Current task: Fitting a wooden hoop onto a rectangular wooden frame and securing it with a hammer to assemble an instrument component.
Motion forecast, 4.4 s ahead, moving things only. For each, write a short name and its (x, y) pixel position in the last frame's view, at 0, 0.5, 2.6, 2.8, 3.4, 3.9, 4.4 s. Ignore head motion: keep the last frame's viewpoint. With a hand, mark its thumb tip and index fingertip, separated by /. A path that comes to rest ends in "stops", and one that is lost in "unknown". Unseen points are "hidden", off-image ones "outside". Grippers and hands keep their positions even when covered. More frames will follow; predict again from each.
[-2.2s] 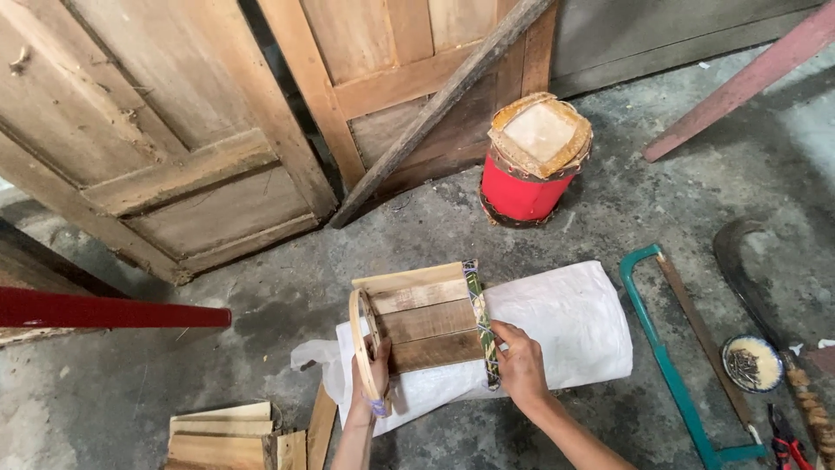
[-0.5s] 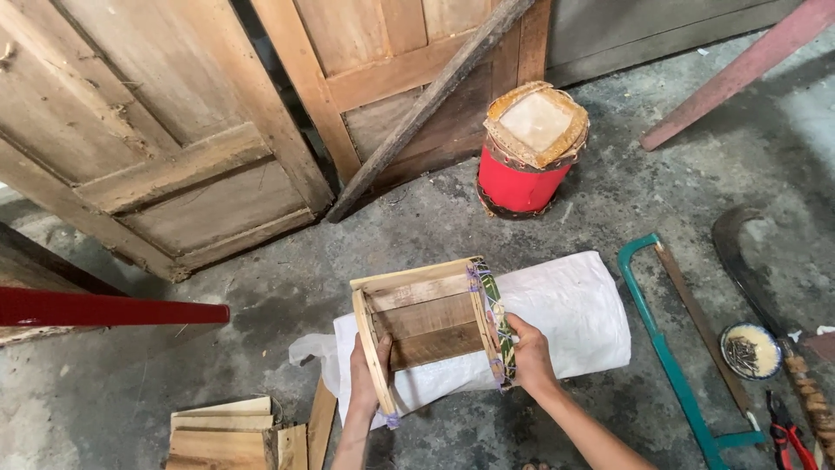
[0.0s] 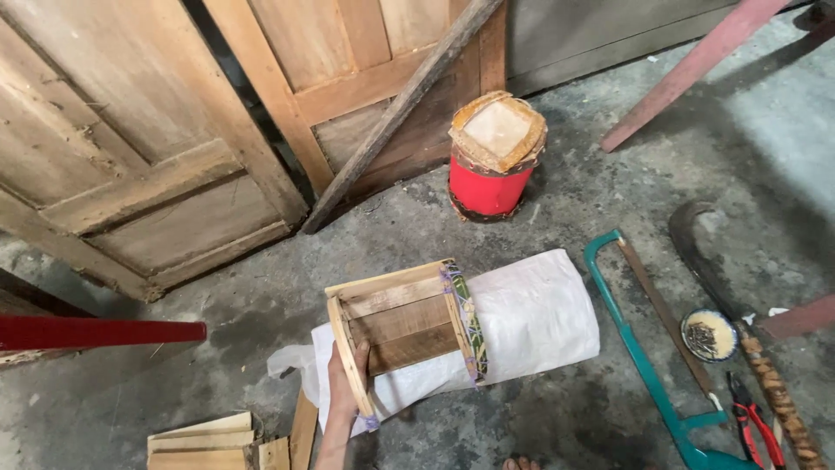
claw hammer with wooden handle: hidden hidden hidden hidden (513, 345) (516, 352) (521, 368)

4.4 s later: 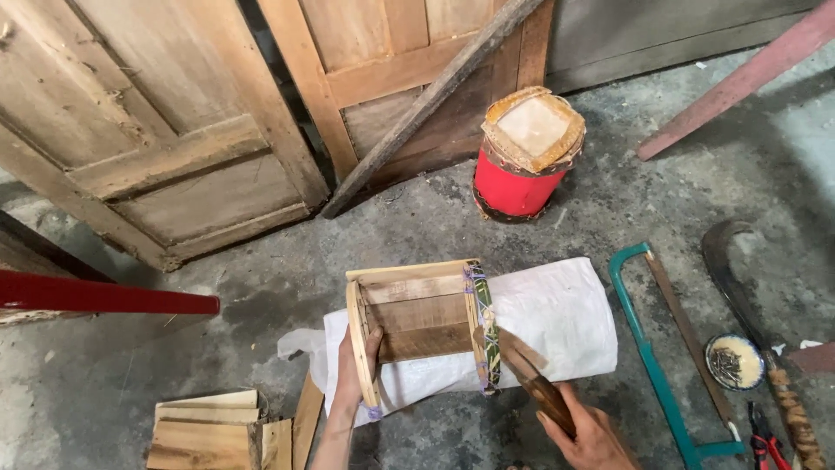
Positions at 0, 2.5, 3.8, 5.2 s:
claw hammer with wooden handle: (532, 377) (649, 450) hidden hidden
right hand: (545, 422)/(549, 386) (616, 430)/(617, 412) (477, 330)/(475, 313) (473, 317)/(476, 315)

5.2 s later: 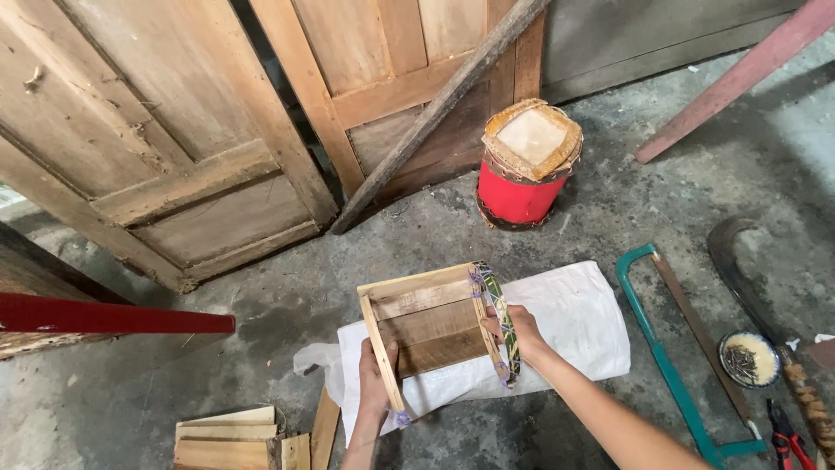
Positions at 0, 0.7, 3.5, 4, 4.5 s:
claw hammer with wooden handle: hidden hidden (616, 409) (538, 363) (541, 359)
right hand: (482, 323)/(486, 322) (481, 324)/(486, 321) (603, 449)/(615, 418) (547, 395)/(545, 366) (546, 392)/(548, 360)

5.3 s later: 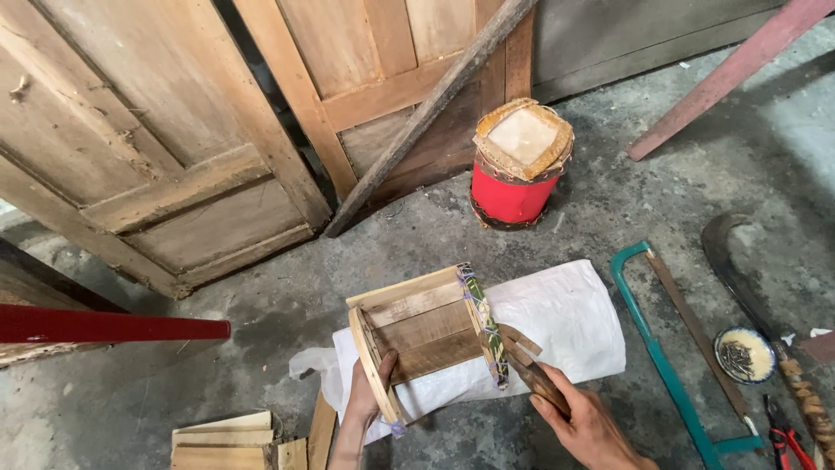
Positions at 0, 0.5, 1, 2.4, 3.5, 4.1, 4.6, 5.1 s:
claw hammer with wooden handle: (530, 369) (527, 371) (529, 373) (592, 409) (530, 361) (521, 362) stops
left hand: (393, 355)/(392, 362) (393, 352)/(391, 352) (391, 349)/(383, 327) (388, 349)/(386, 341) (390, 350)/(388, 357) (389, 351)/(388, 342) (390, 352)/(385, 337) (391, 352)/(386, 336)
right hand: (536, 401)/(536, 367) (536, 401)/(533, 366) (536, 405)/(536, 369) (603, 454)/(611, 426) (536, 391)/(526, 379) (534, 391)/(530, 358) stops

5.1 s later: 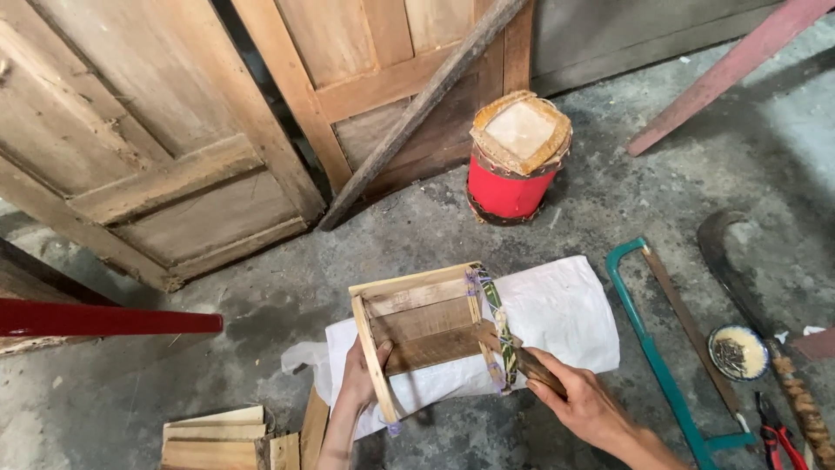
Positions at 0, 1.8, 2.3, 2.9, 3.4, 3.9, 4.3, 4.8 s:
wooden slat frame with hoops: (423, 328) (401, 316) (408, 331) (420, 323) (425, 325) (440, 326) (444, 322) (445, 321)
left hand: (390, 345)/(384, 328) (381, 346)/(375, 330) (370, 356)/(373, 339) (372, 362)/(368, 333) (375, 359)/(366, 321) (382, 359)/(367, 319) (386, 358)/(387, 349) (365, 358)/(380, 346)

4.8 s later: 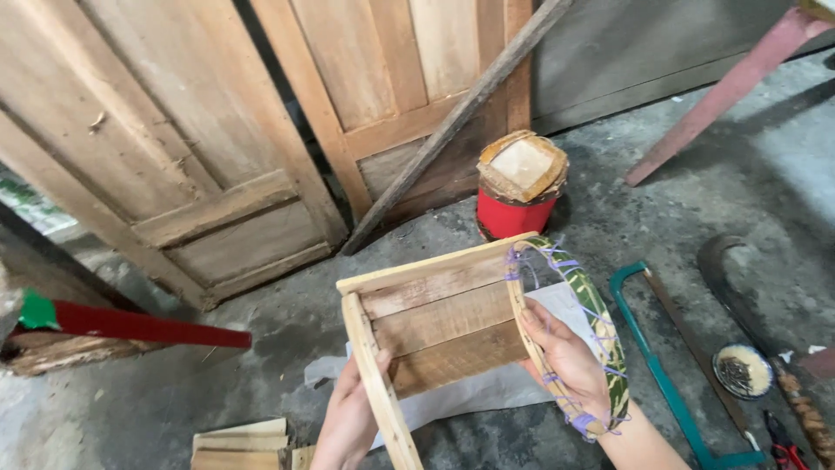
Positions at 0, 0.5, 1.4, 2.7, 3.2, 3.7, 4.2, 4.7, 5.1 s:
wooden slat frame with hoops: (450, 326) (450, 324) (447, 333) (416, 372) (419, 365) (427, 364) stops
claw hammer with wooden handle: hidden hidden hidden hidden hidden (570, 413) (483, 347) (471, 344) (470, 342)
left hand: (381, 357)/(394, 349) (360, 343)/(393, 329) (393, 372)/(398, 355) (410, 424)/(418, 423) (415, 420)/(415, 415) (427, 419)/(427, 419) (427, 418)/(436, 423) (433, 416)/(437, 417) (433, 415)/(439, 420)
right hand: (524, 317)/(505, 298) (526, 316)/(507, 301) (519, 320)/(501, 304) (625, 419)/(622, 410) unknown

